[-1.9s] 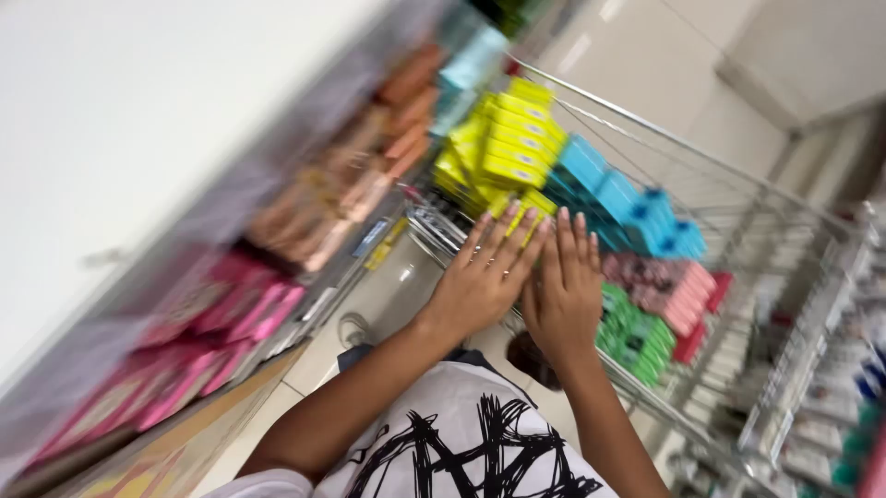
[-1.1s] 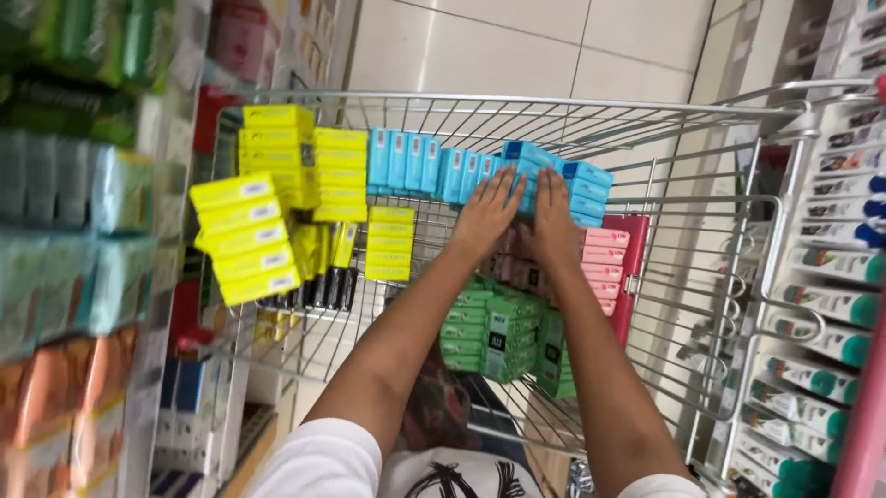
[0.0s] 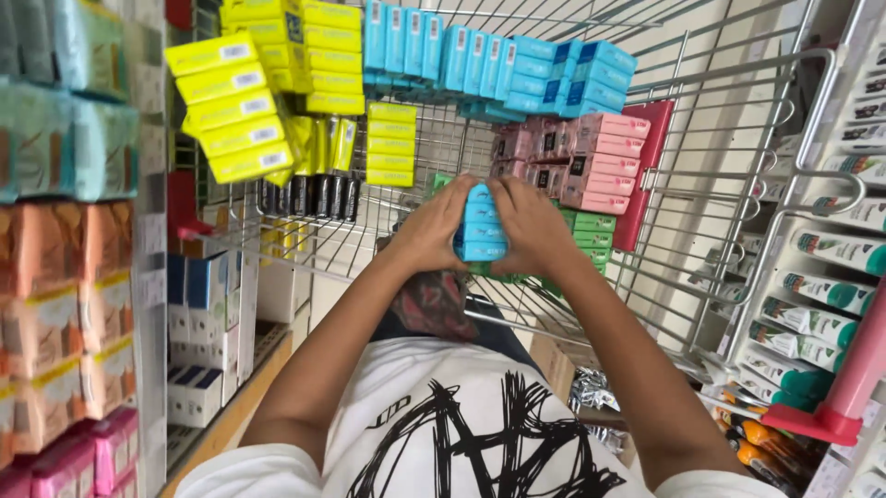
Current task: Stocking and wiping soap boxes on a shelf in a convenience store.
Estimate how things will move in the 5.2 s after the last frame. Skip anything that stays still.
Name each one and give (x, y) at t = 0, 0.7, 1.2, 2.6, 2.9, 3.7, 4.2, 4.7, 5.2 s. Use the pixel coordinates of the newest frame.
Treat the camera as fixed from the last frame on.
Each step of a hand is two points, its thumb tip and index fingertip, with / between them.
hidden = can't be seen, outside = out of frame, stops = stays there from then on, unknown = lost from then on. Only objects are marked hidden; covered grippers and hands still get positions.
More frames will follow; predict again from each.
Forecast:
blue Cinthol soap multipack: (480, 224) (473, 232) (456, 232) (488, 231) (487, 233) (479, 262) (496, 250) (461, 228) (476, 241)
dark red patterned cloth: (433, 304) (427, 299) (501, 248) (533, 237) (531, 232) (503, 226) (543, 238) (491, 225) (526, 224)
left hand: (468, 266)/(473, 177) (437, 272)/(460, 187) (436, 277)/(454, 187) (473, 263)/(501, 192) (484, 274)/(499, 194) (473, 291)/(480, 199) (490, 277)/(507, 198) (450, 274)/(459, 197) (452, 282)/(456, 196)
right hand: (496, 266)/(491, 182) (427, 327)/(433, 292) (503, 251)/(539, 226) (514, 272)/(522, 222) (527, 260)/(525, 220) (508, 278)/(493, 257) (533, 276)/(519, 243) (487, 290)/(459, 262) (518, 247)/(513, 207)

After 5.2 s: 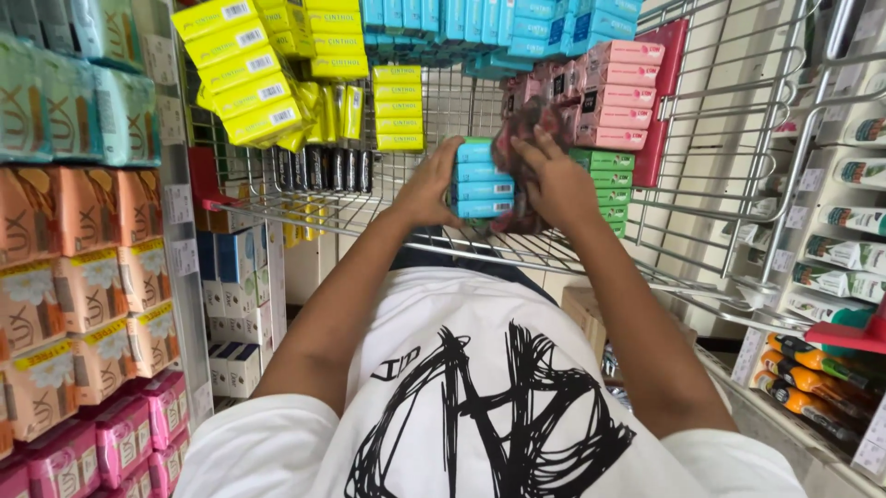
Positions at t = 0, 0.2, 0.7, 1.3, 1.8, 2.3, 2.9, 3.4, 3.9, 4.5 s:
blue Cinthol soap multipack: (483, 181) (473, 175) (472, 166) (484, 155) (456, 134) (463, 122) (490, 196) (504, 303) (208, 486) outside
dark red patterned cloth: (532, 155) (526, 156) (522, 139) (533, 181) (518, 180) (521, 150) (544, 184) (534, 191) (523, 199) (523, 199)
left hand: (463, 226)/(458, 137) (476, 166)/(459, 151) (484, 188)/(477, 141) (476, 156)/(457, 124) (423, 126)/(435, 125) (430, 126)/(448, 122) (473, 208)/(455, 160) (454, 351)/(402, 245) outside/(144, 382) outside
right hand: (524, 179)/(516, 137) (515, 203)/(504, 149) (530, 185)/(530, 129) (529, 198)/(538, 149) (528, 188)/(520, 139) (532, 180)/(529, 121) (520, 236)/(547, 154) (520, 332)/(536, 289) outside/(189, 496) outside

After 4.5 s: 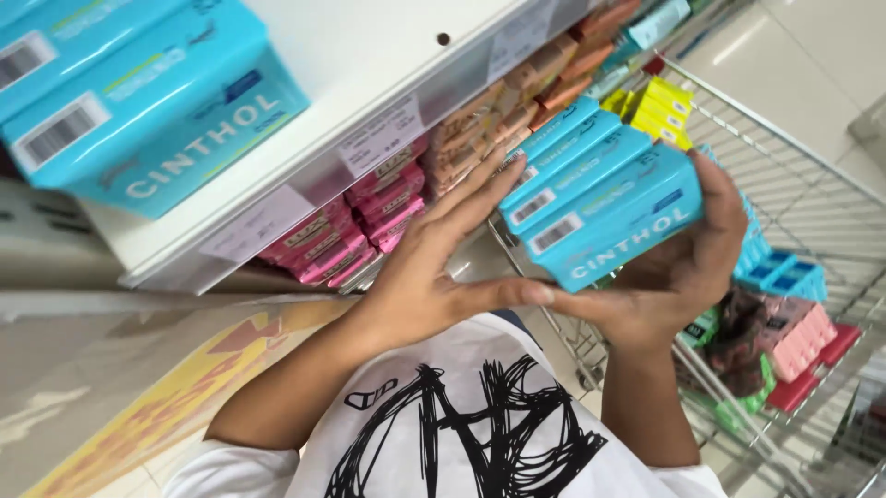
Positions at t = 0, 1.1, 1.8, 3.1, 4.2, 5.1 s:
blue Cinthol soap multipack: (602, 194) outside outside hidden hidden hidden
blue Cinthol soap multipack: (741, 223) (741, 223) (741, 223) (741, 223) (754, 212) (712, 327)
left hand: (538, 307)/(519, 158) (35, 135)/outside (5, 6)/outside (649, 237)/(690, 209) (716, 224)/(768, 202) (682, 351)/(717, 275)
right hand: (530, 283)/(697, 173) (313, 120)/outside outside (661, 247)/(688, 217) (750, 245)/(779, 207) (773, 355)/(730, 310)

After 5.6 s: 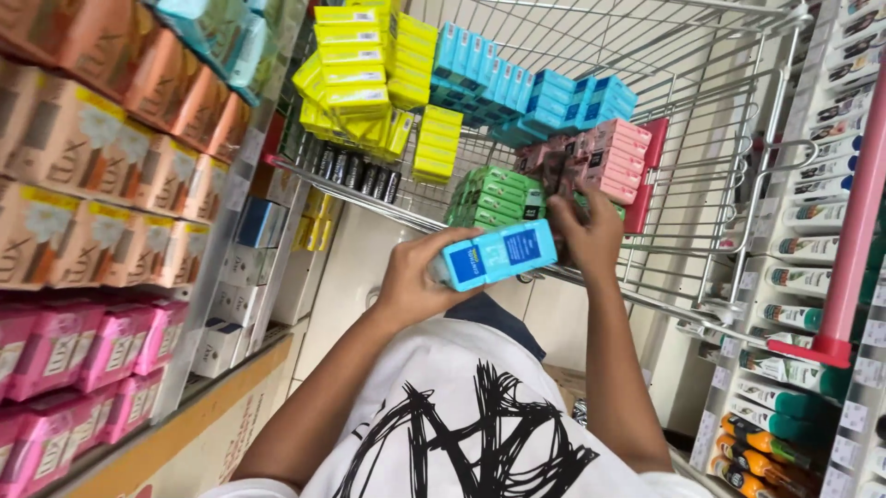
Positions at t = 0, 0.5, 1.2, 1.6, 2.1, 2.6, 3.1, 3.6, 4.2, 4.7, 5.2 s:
blue Cinthol soap multipack: (498, 255) (559, 197) (504, 187) (507, 171) (476, 174) (483, 177) (530, 158) (517, 173) (501, 173) (508, 186) (505, 169)
dark red patterned cloth: (565, 180) (574, 216) (530, 176) (553, 180) (517, 174) (525, 170) (553, 173) (553, 188) (535, 183) (543, 181) (518, 179)
left hand: (483, 285)/(477, 233) (537, 229)/(538, 191) (500, 219)/(498, 190) (506, 210)/(499, 188) (468, 162)/(476, 171) (486, 173)/(477, 172) (506, 204)/(519, 153) (505, 199)/(482, 180) (486, 222)/(491, 157) (496, 197)/(480, 174) (499, 205)/(503, 173)
right hand: (565, 196)/(572, 184) (607, 226)/(611, 187) (534, 225)/(517, 181) (531, 219)/(534, 172) (490, 201)/(485, 186) (495, 202)/(495, 166) (574, 188)/(570, 161) (557, 198)/(557, 171) (518, 187)/(525, 157) (551, 191)/(543, 161) (531, 186)/(539, 156)

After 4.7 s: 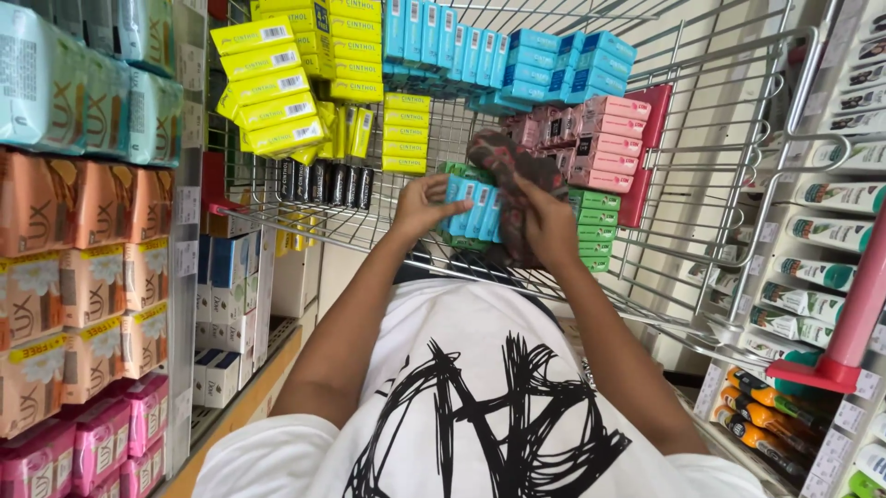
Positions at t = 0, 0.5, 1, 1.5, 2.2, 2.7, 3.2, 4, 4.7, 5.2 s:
blue Cinthol soap multipack: (475, 209) (466, 198) (487, 202) (485, 202) (479, 181) (460, 158) (471, 193) (495, 310) (493, 452) outside
dark red patterned cloth: (519, 187) (488, 191) (525, 181) (516, 191) (522, 186) (517, 196) (522, 186) stops
left hand: (468, 209)/(450, 177) (471, 221)/(473, 183) (479, 221)/(480, 183) (483, 224)/(488, 185) (457, 173)/(457, 182) (444, 166)/(441, 175) (453, 216)/(452, 172) (458, 312)/(470, 257) outside/(457, 453) outside
right hand: (525, 207)/(513, 176) (500, 210)/(508, 170) (554, 203)/(558, 179) (530, 189)/(530, 166) (543, 197)/(544, 180) (516, 221)/(516, 210) (487, 227)/(494, 157) (514, 358)/(502, 252) (495, 486)/(516, 407) outside

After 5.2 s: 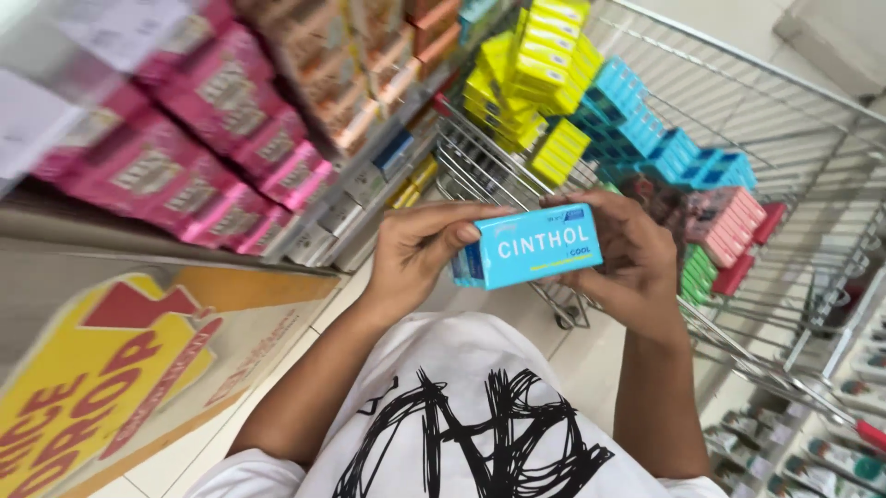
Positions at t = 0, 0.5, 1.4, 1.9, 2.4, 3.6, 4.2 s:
blue Cinthol soap multipack: (529, 246) (242, 121) outside outside outside outside hidden
left hand: (476, 229)/(498, 209) (168, 260)/(57, 163) outside outside outside outside (518, 162)/(538, 115)
right hand: (554, 272)/(570, 197) (358, 172)/(410, 49) outside outside outside outside (546, 173)/(561, 132)

